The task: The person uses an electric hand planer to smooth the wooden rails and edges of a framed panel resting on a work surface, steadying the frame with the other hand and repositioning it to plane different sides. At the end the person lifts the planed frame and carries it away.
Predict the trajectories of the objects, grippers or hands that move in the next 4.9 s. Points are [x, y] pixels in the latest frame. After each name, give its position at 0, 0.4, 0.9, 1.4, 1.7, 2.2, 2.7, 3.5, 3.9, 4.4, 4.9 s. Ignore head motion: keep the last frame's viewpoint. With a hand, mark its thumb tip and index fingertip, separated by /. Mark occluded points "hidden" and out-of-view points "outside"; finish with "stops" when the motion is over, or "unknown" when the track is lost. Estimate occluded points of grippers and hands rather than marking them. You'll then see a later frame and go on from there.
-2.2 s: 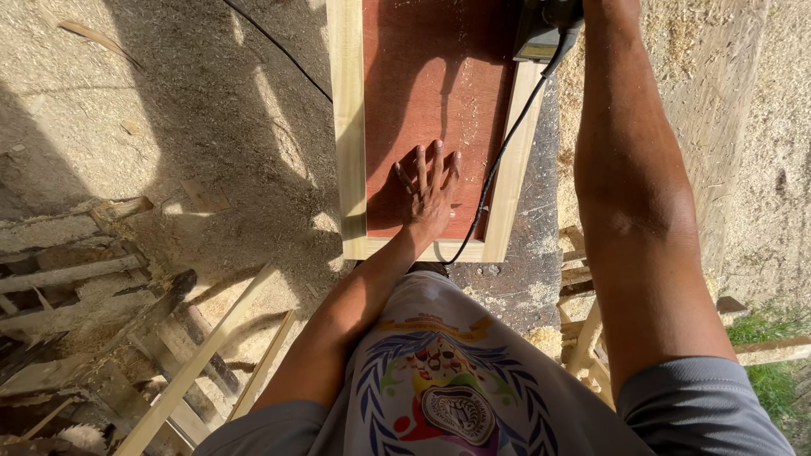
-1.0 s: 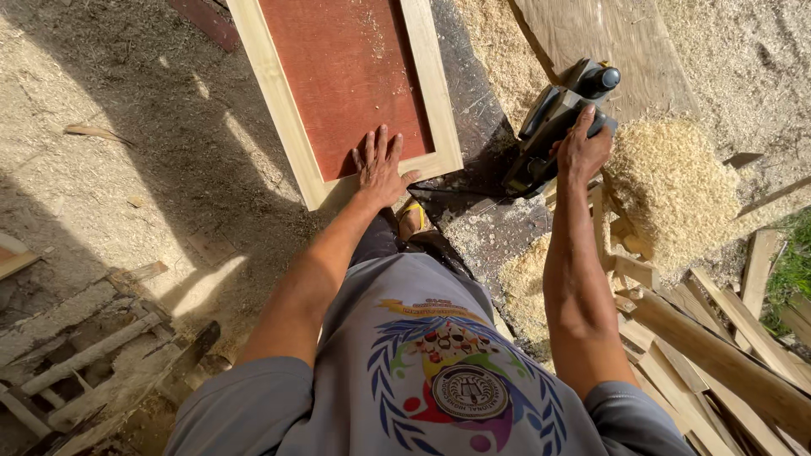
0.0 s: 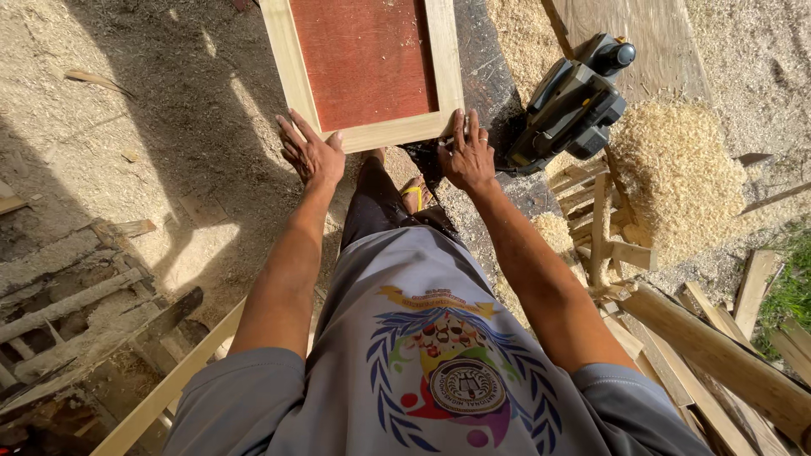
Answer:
electric hand planer: [570, 104] [570, 104] [572, 101] [554, 152] [546, 205] [566, 229] [526, 178] [376, 60] [356, 46] [405, 3] outside
wooden frame with plywood panel: [362, 57] [365, 52] [383, 31] [392, 22] [403, 18] [461, 29] outside outside stops
left hand: [345, 132]/[290, 107] [342, 136]/[282, 116] [369, 138]/[320, 123] [364, 113]/[339, 127] [380, 119]/[363, 129] [504, 220]/[512, 215] [346, 0]/outside [344, 7]/[363, 1] [333, 9]/[363, 3] [327, 15]/[351, 15] [328, 15]/[343, 21]
right hand: [439, 149]/[458, 104] [444, 140]/[452, 91] [580, 98]/[604, 94] [605, 131]/[578, 146] [591, 184]/[569, 195] [608, 217]/[584, 226] [561, 166]/[538, 179] [392, 52]/[371, 70] [358, 34]/[356, 65] outside/[387, 22] outside

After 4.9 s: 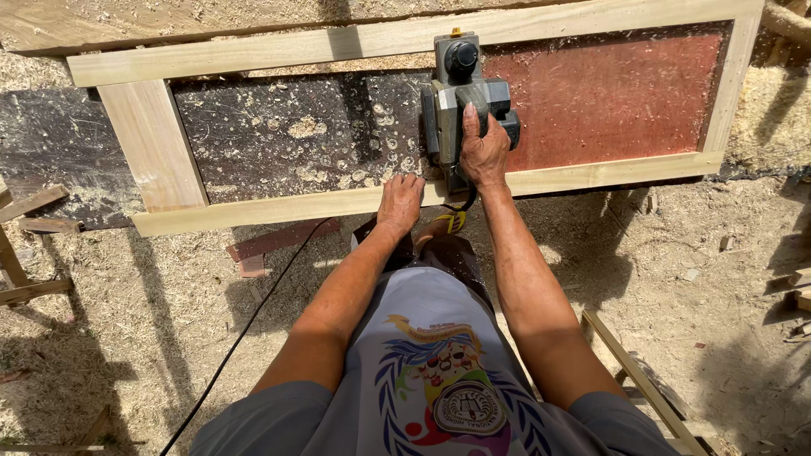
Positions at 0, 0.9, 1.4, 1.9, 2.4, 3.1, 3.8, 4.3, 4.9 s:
electric hand planer: [466, 108] [462, 71] [477, 123] [515, 221] [512, 235] [478, 230] [299, 235] [312, 228] [339, 221]
left hand: [412, 196]/[420, 185] [413, 196]/[421, 184] [418, 198]/[414, 177] [471, 93]/[443, 33] [459, 148]/[453, 90] [331, 211]/[296, 178] [238, 209]/[184, 175] [229, 164]/[185, 134] [249, 164]/[206, 138]
right hand: [469, 107]/[466, 116] [464, 47]/[461, 77] [490, 115]/[480, 141] [522, 227]/[511, 240] [518, 240]/[509, 250] [471, 229]/[477, 237] [291, 240]/[308, 243] [303, 235]/[318, 235] [331, 219]/[343, 227]

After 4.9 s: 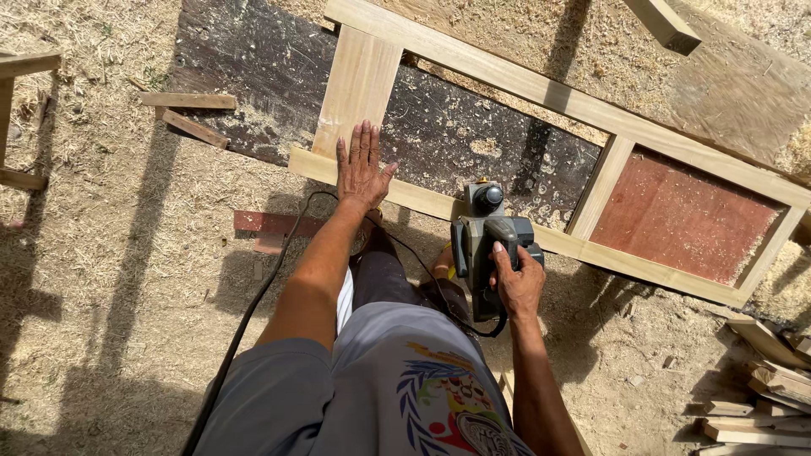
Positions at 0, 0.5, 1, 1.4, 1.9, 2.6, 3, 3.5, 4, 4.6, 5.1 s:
electric hand planer: [492, 247] [513, 244] [563, 261] [448, 193] [205, 62] [222, 67] stops
wooden frame with plywood panel: [564, 175] [564, 175] [564, 175] [564, 175] [564, 175] [558, 167] [558, 170] [591, 161] [625, 206] [623, 219] [621, 213]
left hand: [396, 161]/[372, 124] [371, 181]/[326, 154] [415, 201]/[379, 172] [328, 168]/[290, 152] [327, 215]/[313, 211] [367, 158]/[341, 181] [362, 158]/[355, 169] [380, 135]/[394, 125] [439, 138]/[436, 137] [469, 203]/[467, 204] [467, 198]/[457, 206]
right hand: [497, 244]/[495, 254] [523, 241]/[517, 250] [558, 255]/[556, 257] [448, 182]/[449, 193] [186, 16]/[199, 36] [421, 211]/[446, 173] [483, 222]/[486, 196] [515, 195]/[526, 181] [588, 237]/[587, 230] [612, 256]/[596, 229] [616, 251]/[597, 215]

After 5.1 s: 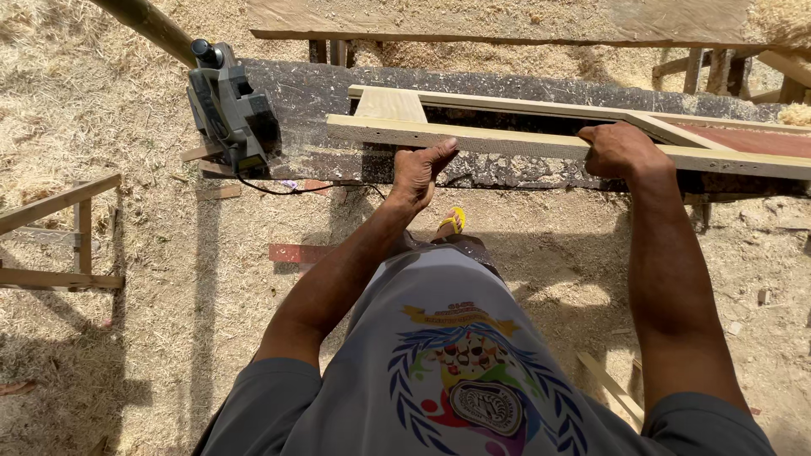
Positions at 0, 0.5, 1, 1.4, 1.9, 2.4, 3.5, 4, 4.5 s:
wooden frame with plywood panel: [606, 129] [602, 126] [603, 118] [615, 101] [614, 106] [614, 133] [545, 113] [492, 78] [481, 79]
left hand: [448, 146]/[443, 157] [448, 138]/[445, 144] [448, 116]/[430, 107] [440, 82]/[422, 80] [406, 59]/[397, 65] [534, 162]/[517, 152] [523, 161]/[513, 174] [494, 134]/[489, 158] [399, 134]/[388, 154]
right hand: [606, 155]/[579, 133] [608, 150]/[581, 127] [601, 149]/[605, 114] [632, 121]/[668, 78] [667, 88]/[676, 82] [697, 142]/[745, 125] [565, 45]/outside outside/[510, 1] [469, 33]/outside

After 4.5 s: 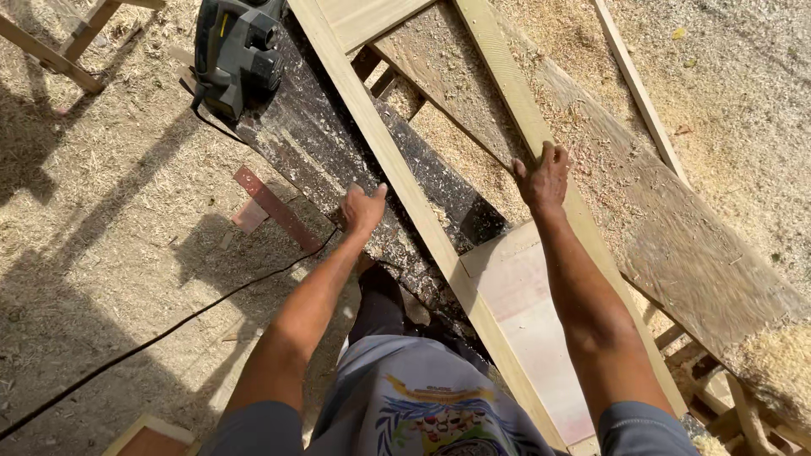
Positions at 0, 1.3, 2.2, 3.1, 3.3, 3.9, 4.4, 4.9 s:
electric hand planer: [237, 53] [320, 169] outside outside outside outside outside [729, 435]
left hand: [387, 185]/[367, 191] [344, 181]/[325, 163] [492, 410]/[522, 399] [535, 383]/[564, 363] [550, 393]/[581, 358] [536, 390]/[573, 347] [532, 396]/[566, 352] [537, 400]/[568, 357]
right hand: [509, 158]/[541, 138] [340, 177]/[350, 180] outside outside outside outside/[568, 452] [642, 447]/[617, 435] [735, 416]/[692, 401]

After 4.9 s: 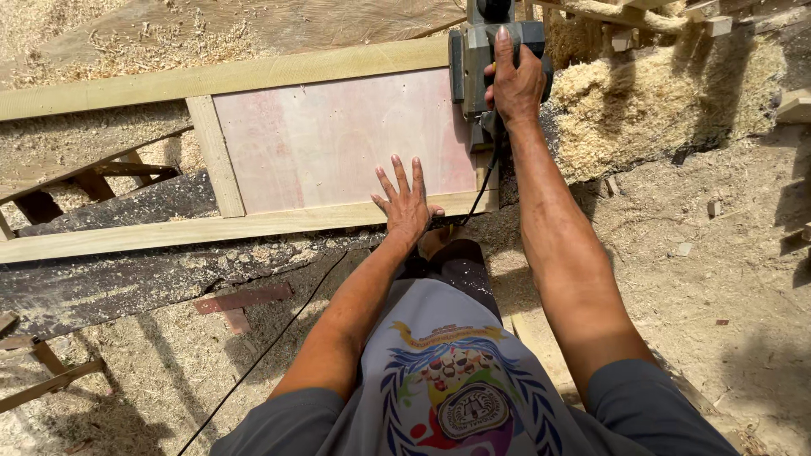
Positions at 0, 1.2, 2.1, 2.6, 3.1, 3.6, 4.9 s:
electric hand planer: [497, 63] [487, 292] [486, 223] [495, 161] [500, 172] [489, 302] [493, 179]
left hand: [445, 212]/[415, 159] [436, 223]/[405, 172] [435, 236]/[409, 176] [438, 239]/[410, 180] [436, 234]/[409, 173] [436, 227]/[406, 165] [436, 232]/[408, 173]
right hand: [500, 34]/[494, 64] [494, 289]/[487, 299] [486, 230]/[487, 232] [496, 150]/[497, 165] [502, 154]/[494, 169] [491, 300]/[487, 302] [497, 171]/[496, 182]

